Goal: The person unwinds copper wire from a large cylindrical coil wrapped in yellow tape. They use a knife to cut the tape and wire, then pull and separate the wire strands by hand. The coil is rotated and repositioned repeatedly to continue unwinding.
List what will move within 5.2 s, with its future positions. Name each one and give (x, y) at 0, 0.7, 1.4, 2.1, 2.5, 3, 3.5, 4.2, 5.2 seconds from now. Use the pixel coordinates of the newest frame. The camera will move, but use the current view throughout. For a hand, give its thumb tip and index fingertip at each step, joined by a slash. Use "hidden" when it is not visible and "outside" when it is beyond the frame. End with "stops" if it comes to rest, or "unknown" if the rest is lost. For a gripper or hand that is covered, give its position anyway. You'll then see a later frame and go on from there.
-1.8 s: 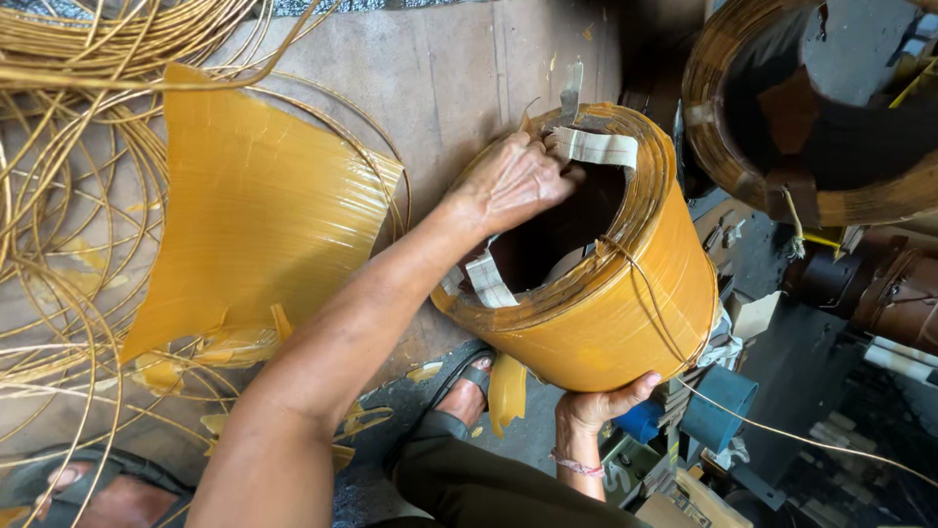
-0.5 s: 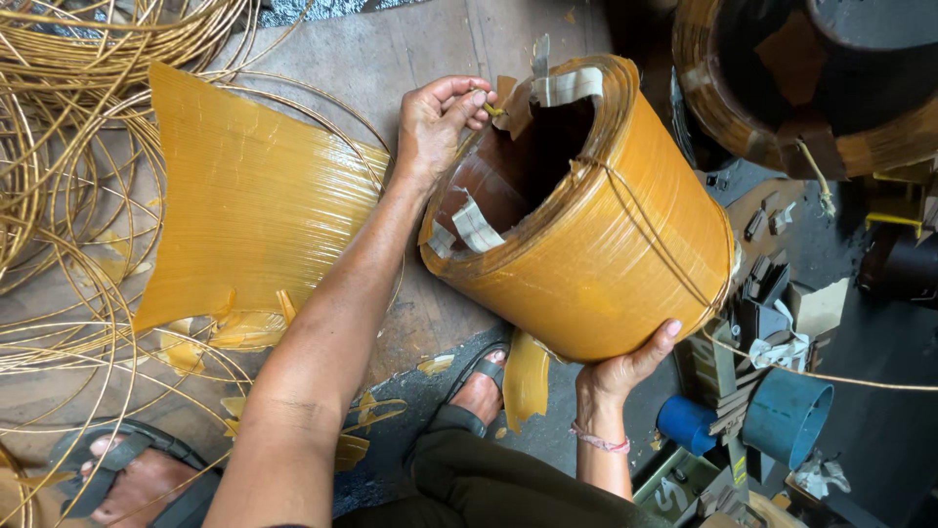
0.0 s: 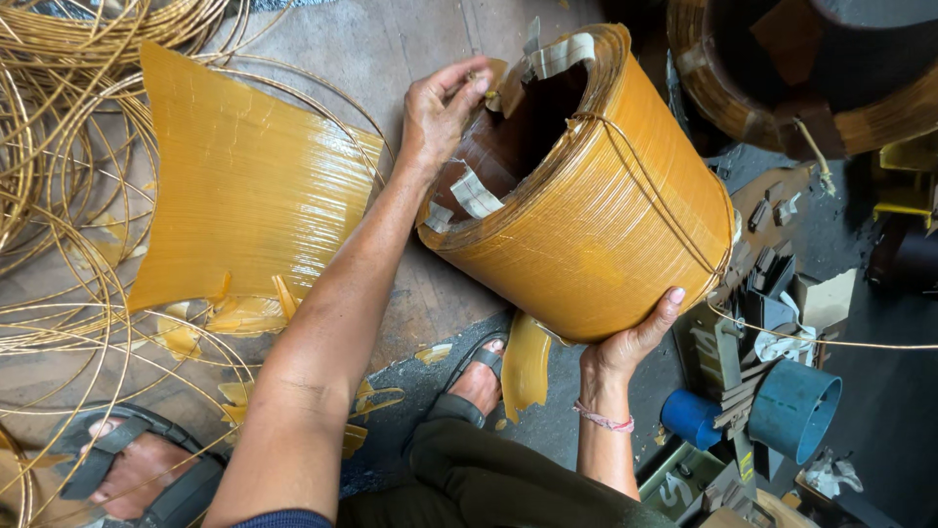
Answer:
large yellow cylindrical wire coil: (579, 188) (582, 188) (586, 188) (607, 199) (601, 219) stops
left hand: (487, 79)/(488, 62) (469, 70)/(472, 45) (455, 56)/(467, 54) (431, 51)/(429, 51) (428, 44)/(424, 46) (418, 36)/(410, 30) (406, 46)/(406, 41) (389, 49)/(385, 32) (405, 48)/(411, 35)
right hand: (678, 300)/(668, 262) (671, 292)/(659, 254) (633, 270)/(621, 239) (483, 313)/(619, 270) (425, 279)/(556, 234) (397, 260)/(488, 207) (407, 271)/(496, 211) (404, 284)/(512, 221) (397, 284)/(502, 220)

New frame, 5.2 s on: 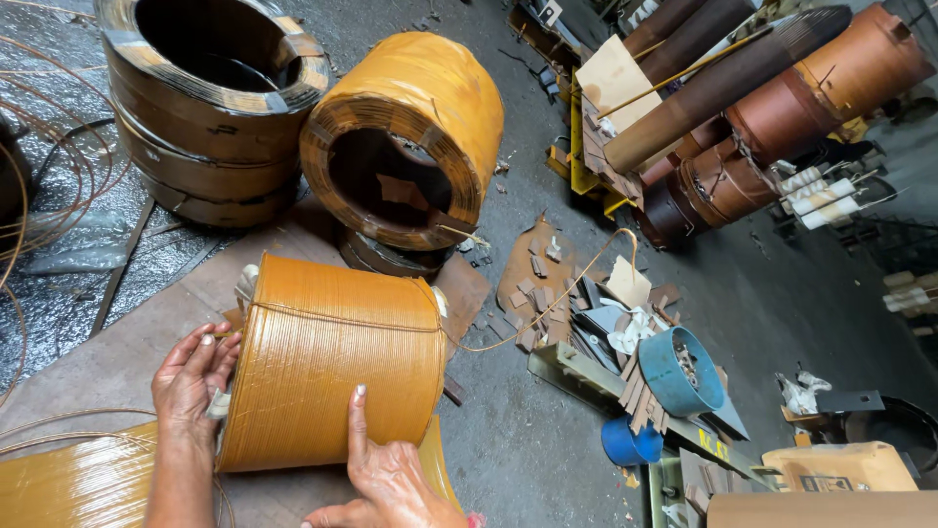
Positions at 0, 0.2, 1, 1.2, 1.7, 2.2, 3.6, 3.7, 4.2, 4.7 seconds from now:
steel knife: hidden hidden hidden hidden hidden hidden (514, 450) (513, 437) (419, 383) (280, 392)
left hand: (210, 325)/(212, 313) (210, 325)/(210, 314) (210, 322)/(208, 310) (210, 323)/(211, 309) (206, 316)/(203, 306) (170, 319)/(167, 316) (214, 319)/(212, 312) stops
right hand: (313, 525)/(375, 393) outside/(375, 392) (328, 524)/(393, 385) outside/(384, 387) outside/(382, 386) outside/(352, 415) (498, 426)/(512, 420) (489, 435)/(510, 423) (411, 388)/(425, 371) (283, 438)/(302, 406)

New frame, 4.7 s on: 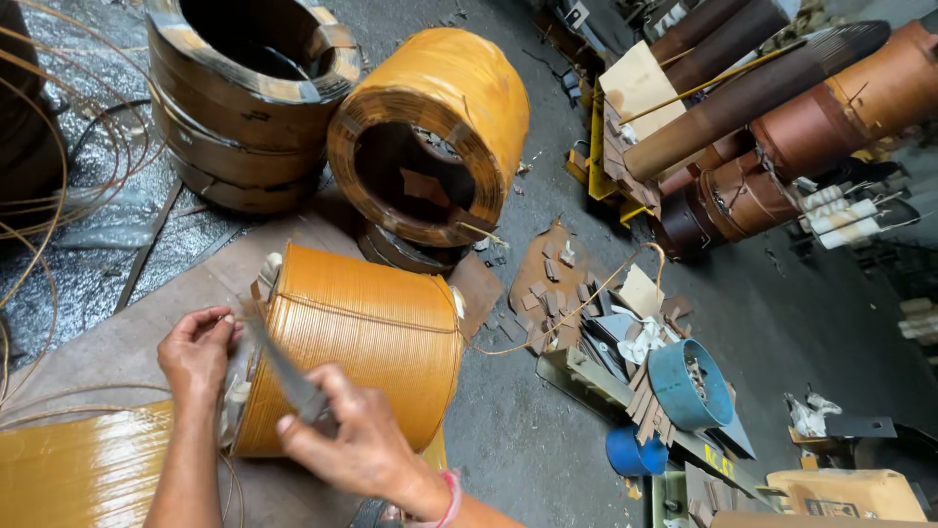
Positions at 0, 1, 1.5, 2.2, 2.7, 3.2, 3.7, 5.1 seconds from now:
large yellow cylindrical wire coil: (349, 349) (349, 349) (349, 349) (349, 349) (365, 336) (388, 328) (379, 346) (379, 346)
steel knife: (290, 378) (402, 346) (438, 334) (493, 317) (538, 375) (514, 246) (562, 376) (359, 454)
left hand: (233, 305)/(231, 296) (240, 306)/(238, 294) (265, 296)/(259, 290) (294, 302)/(292, 300) (306, 314)/(337, 327) (397, 381)/(371, 362) (240, 411)/(232, 451) (314, 409)/(321, 418)
right hand: (291, 423)/(311, 393) (379, 363)/(385, 363) (430, 348)/(435, 351) (470, 331)/(476, 333) (519, 354)/(530, 369) (490, 261)/(509, 274) (517, 365)/(536, 367) (364, 463)/(380, 488)

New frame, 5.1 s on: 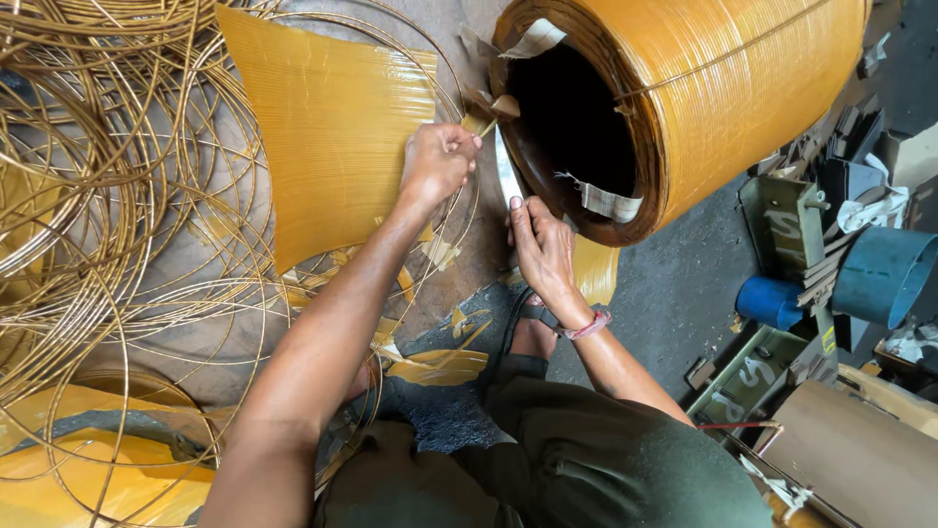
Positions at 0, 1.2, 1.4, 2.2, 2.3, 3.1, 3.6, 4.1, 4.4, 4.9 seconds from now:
steel knife: (511, 191) (468, 130) (469, 132) (467, 150) (462, 135) (471, 133) (459, 136) (458, 162) (456, 151) (451, 153)
left hand: (484, 130)/(486, 142) (453, 141)/(470, 135) (453, 136)/(471, 134) (455, 138)/(466, 142) (457, 141)/(469, 147) (469, 139)/(474, 137) (465, 140)/(468, 132) (445, 136)/(452, 136) (444, 135)/(451, 139) (446, 142)/(452, 147)
right hand: (517, 201)/(517, 227) (472, 139)/(488, 161) (473, 141)/(487, 161) (470, 160)/(483, 184) (468, 158)/(482, 184) (477, 149)/(492, 166) (471, 164)/(480, 166) (471, 176)/(468, 210) (463, 147)/(458, 184) (459, 153)/(458, 188)

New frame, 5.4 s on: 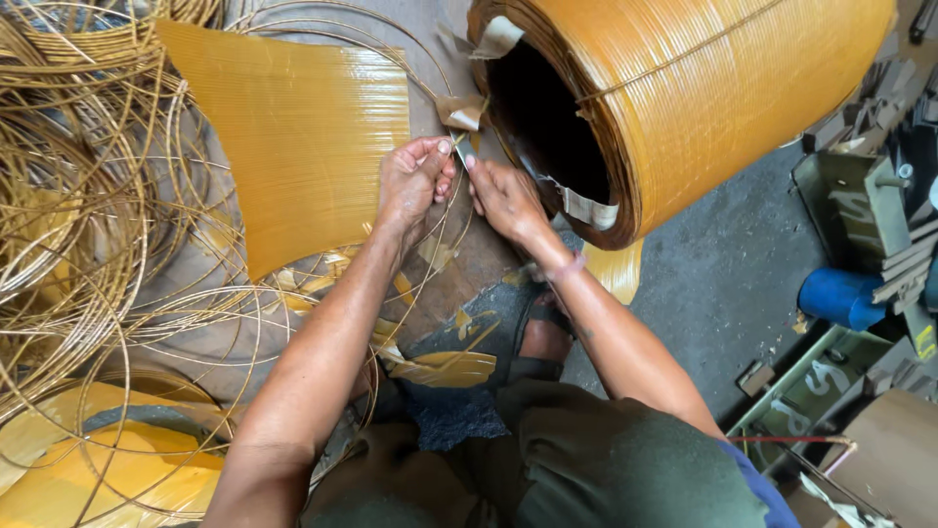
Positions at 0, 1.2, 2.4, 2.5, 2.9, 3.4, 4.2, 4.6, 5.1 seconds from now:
steel knife: (465, 151) (464, 139) (478, 137) (470, 143) (486, 173) (469, 151) (453, 139) (507, 183) (494, 170)
right hand: (471, 160)/(478, 196) (473, 155)/(487, 163) (477, 155)/(502, 176) (477, 162)/(504, 185) (494, 190)/(495, 224) (476, 150)/(480, 187) (466, 164)/(472, 195) (509, 202)/(510, 232) (501, 189)/(507, 219)

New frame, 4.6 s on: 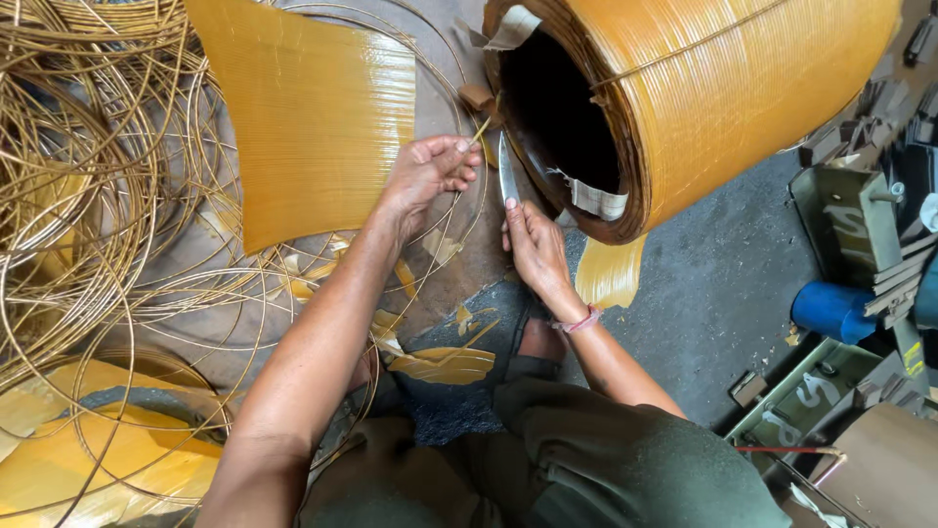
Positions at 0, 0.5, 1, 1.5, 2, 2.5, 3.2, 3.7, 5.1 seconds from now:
steel knife: (509, 185) (497, 172) (473, 156) (503, 192) (488, 177) (470, 139) (478, 126) (465, 137) (459, 275)
left hand: (469, 143)/(479, 150) (464, 141)/(469, 149) (457, 141)/(468, 146) (472, 143)/(478, 152) (458, 133)/(469, 145) (462, 141)/(468, 146) (477, 124)/(484, 139) (457, 140)/(465, 152) (355, 77)/(366, 84)
right hand: (510, 204)/(510, 234) (503, 191)/(508, 220) (482, 173)/(500, 191) (503, 213)/(507, 240) (497, 201)/(511, 212) (483, 163)/(496, 165) (484, 150)/(500, 150) (477, 162)/(486, 157) (461, 295)/(481, 290)

